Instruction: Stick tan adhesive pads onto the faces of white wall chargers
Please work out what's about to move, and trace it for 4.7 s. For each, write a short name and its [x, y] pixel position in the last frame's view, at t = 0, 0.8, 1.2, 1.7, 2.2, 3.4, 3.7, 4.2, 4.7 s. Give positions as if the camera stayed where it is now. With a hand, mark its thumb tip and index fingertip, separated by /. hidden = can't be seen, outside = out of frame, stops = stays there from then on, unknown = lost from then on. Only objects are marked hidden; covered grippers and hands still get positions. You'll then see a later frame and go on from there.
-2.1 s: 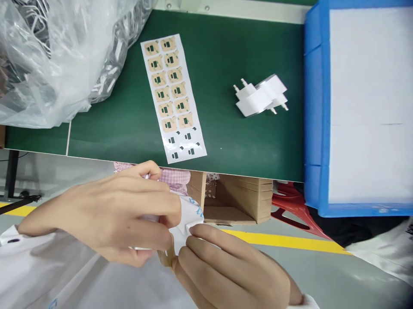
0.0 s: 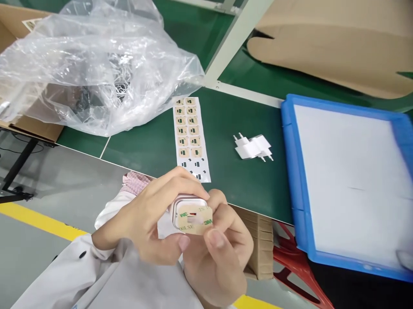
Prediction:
white wall charger: [188, 212] [189, 208] [189, 208] [189, 205] [187, 198] [222, 191] [238, 187] [286, 190] [265, 185]
tan adhesive pad: [195, 219] [193, 213] [193, 213] [194, 211] [188, 199] [217, 192] [233, 189] [284, 193] [274, 190]
left hand: [206, 252]/[215, 203] [203, 247]/[212, 197] [203, 246]/[213, 197] [199, 224]/[213, 197] [195, 212]/[209, 188] [202, 198]/[231, 183] [246, 207]/[254, 183] [292, 187]/[296, 185] [267, 182]/[273, 177]
right hand: [210, 220]/[205, 240] [209, 217]/[204, 238] [208, 217]/[204, 237] [204, 214]/[202, 233] [196, 200]/[214, 203] [233, 178]/[218, 178] [244, 171]/[229, 176] [295, 181]/[282, 177] [288, 187]/[299, 206]

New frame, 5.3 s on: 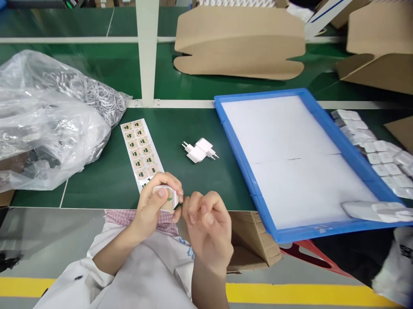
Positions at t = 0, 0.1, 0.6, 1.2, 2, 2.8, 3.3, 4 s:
white wall charger: [165, 197] [170, 200] [349, 213] [410, 210] [338, 207] stops
white wall charger: [205, 147] [205, 147] [205, 147] [205, 147] [157, 184] [140, 181] [143, 186] [149, 185]
white sheet of tan adhesive pads: [142, 155] [142, 155] [142, 155] [142, 155] [142, 155] [151, 183] [154, 183] [153, 186]
left hand: [166, 185]/[177, 191] [162, 183]/[183, 195] [203, 206]/[214, 197] [145, 197]/[154, 192] [127, 206]/[148, 177] [145, 184]/[144, 174] [151, 191]/[150, 180] [153, 189]/[150, 179]
right hand: [203, 206]/[199, 215] [201, 199]/[185, 193] [313, 207]/[343, 202] [374, 196]/outside [166, 182]/[162, 168] [159, 198]/[161, 183] [165, 198]/[167, 195] [168, 198]/[161, 201]

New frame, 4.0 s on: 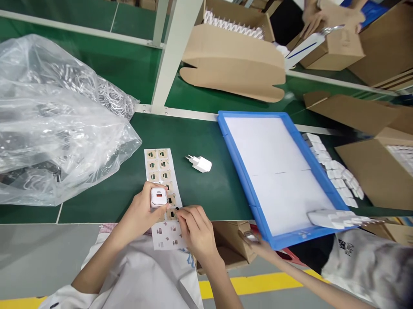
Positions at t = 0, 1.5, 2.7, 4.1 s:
white wall charger: [159, 197] [159, 187] [159, 231] [160, 238]
white sheet of tan adhesive pads: [164, 198] [159, 181] [158, 184] [161, 186]
left hand: [167, 202]/[162, 191] [168, 195]/[161, 185] [150, 236]/[162, 226] [155, 234]/[160, 233]
right hand: [181, 212]/[173, 215] [180, 220]/[177, 214] [178, 217]/[174, 213] [181, 207]/[181, 219]

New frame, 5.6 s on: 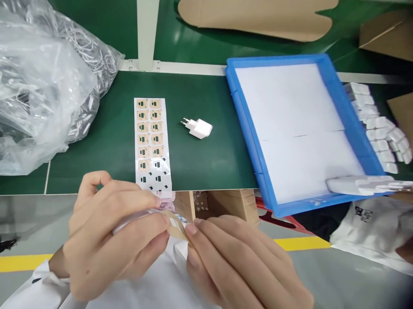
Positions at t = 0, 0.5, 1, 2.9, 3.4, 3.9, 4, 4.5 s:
tan adhesive pad: hidden hidden [154, 263] [140, 306] [143, 290] outside outside outside

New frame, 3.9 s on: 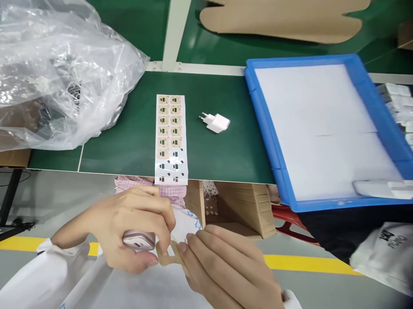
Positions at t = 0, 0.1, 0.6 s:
tan adhesive pad: [169, 253] [170, 253] [173, 267]
left hand: [160, 251]/[163, 251] [166, 261]/[165, 251] [175, 277]/[171, 262]
right hand: [192, 238]/[185, 253] [190, 242]/[186, 259] [192, 258]/[186, 269]

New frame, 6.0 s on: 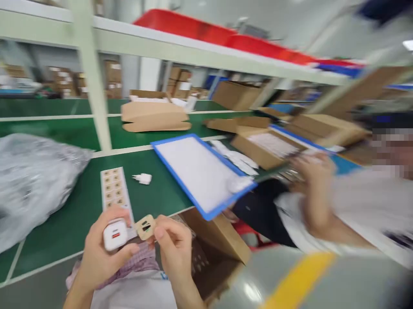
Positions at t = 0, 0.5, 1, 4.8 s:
white wall charger: [116, 234] [148, 240] [182, 246] [124, 252]
tan adhesive pad: [146, 227] [170, 202] [238, 213] hidden
right hand: [155, 229]/[147, 247] [156, 233]/[163, 211] [214, 231]/[226, 219] unknown

